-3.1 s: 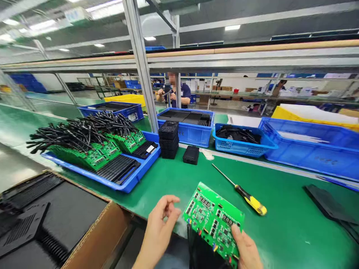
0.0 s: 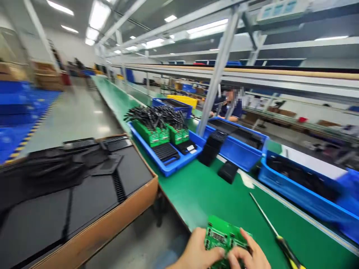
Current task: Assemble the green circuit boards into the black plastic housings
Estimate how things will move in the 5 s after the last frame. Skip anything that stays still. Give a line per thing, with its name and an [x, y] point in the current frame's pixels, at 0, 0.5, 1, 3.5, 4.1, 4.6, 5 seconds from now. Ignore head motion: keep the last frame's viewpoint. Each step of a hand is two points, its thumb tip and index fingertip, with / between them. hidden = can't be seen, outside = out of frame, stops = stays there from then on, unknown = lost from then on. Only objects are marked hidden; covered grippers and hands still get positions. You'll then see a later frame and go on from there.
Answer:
green circuit board with black cables: [238, 242] [238, 246] [234, 233] hidden [249, 256] [239, 254] [239, 252]
green circuit board with black cables: [217, 237] [216, 246] [210, 227] [194, 176] stops
black plastic housing shell: [217, 137] [217, 137] [217, 137] [226, 197] outside [234, 268] [235, 268]
left hand: [234, 253]/[227, 248] [225, 256]/[224, 259] [226, 238]/[220, 241] [236, 225]/[253, 226] [243, 268]/[263, 250] outside/[250, 252] outside/[251, 251]

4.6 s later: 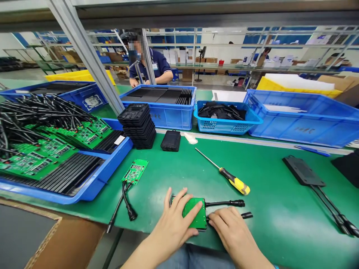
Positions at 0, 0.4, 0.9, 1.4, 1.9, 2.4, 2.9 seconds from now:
left hand: [193, 230]/[201, 203] [192, 236]/[201, 204] [194, 236]/[201, 203] [195, 235]/[201, 204] [196, 232]/[201, 203] [197, 233]/[201, 205] [198, 238]/[201, 204]
right hand: [213, 220]/[208, 220] [215, 221]/[207, 220] [212, 220]/[209, 224] [214, 227]/[210, 227] [210, 221]/[211, 225] [209, 203]/[208, 207] [209, 213]/[204, 210]

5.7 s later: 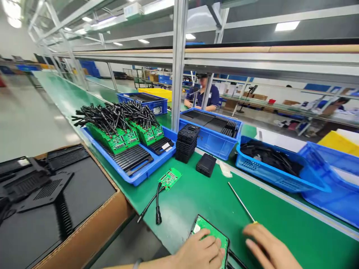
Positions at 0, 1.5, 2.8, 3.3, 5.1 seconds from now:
green circuit board with black cables: [210, 237] [203, 232] [213, 243] [208, 243] hidden
black plastic housing shell: [210, 239] [201, 238] [213, 249] [208, 247] [214, 268]
black plastic housing cover: [206, 164] [206, 164] [206, 164] [206, 164] [207, 268]
yellow and black screwdriver: [254, 223] [221, 222] outside [267, 221] [277, 236]
left hand: [225, 259]/[221, 252] [225, 265]/[225, 264] outside/[229, 223] [220, 218]/[222, 206] outside/[217, 241]
right hand: [246, 244]/[241, 235] [206, 213]/[206, 212] [237, 260]/[237, 266] [265, 224]/[261, 219] unknown

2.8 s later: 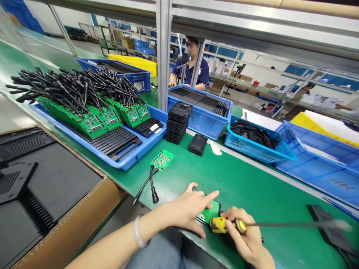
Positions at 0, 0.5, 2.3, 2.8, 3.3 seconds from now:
black plastic housing shell: [207, 214] [202, 213] [210, 229] [218, 243] [213, 230]
black plastic housing cover: [198, 143] [198, 143] [206, 238] [215, 256] [217, 226]
yellow and black screwdriver: [242, 225] [248, 187] [259, 198] stops
left hand: [207, 242]/[221, 193] [213, 190]/[214, 180] outside/[213, 209] outside/[219, 226] [209, 246]/[200, 227]
right hand: [230, 220]/[230, 224] [248, 190]/[244, 186] unknown

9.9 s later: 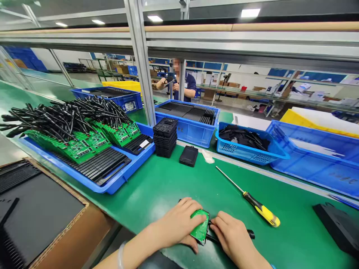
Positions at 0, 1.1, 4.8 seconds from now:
right hand: [213, 223]/[213, 229] [211, 229]/[210, 237] unknown

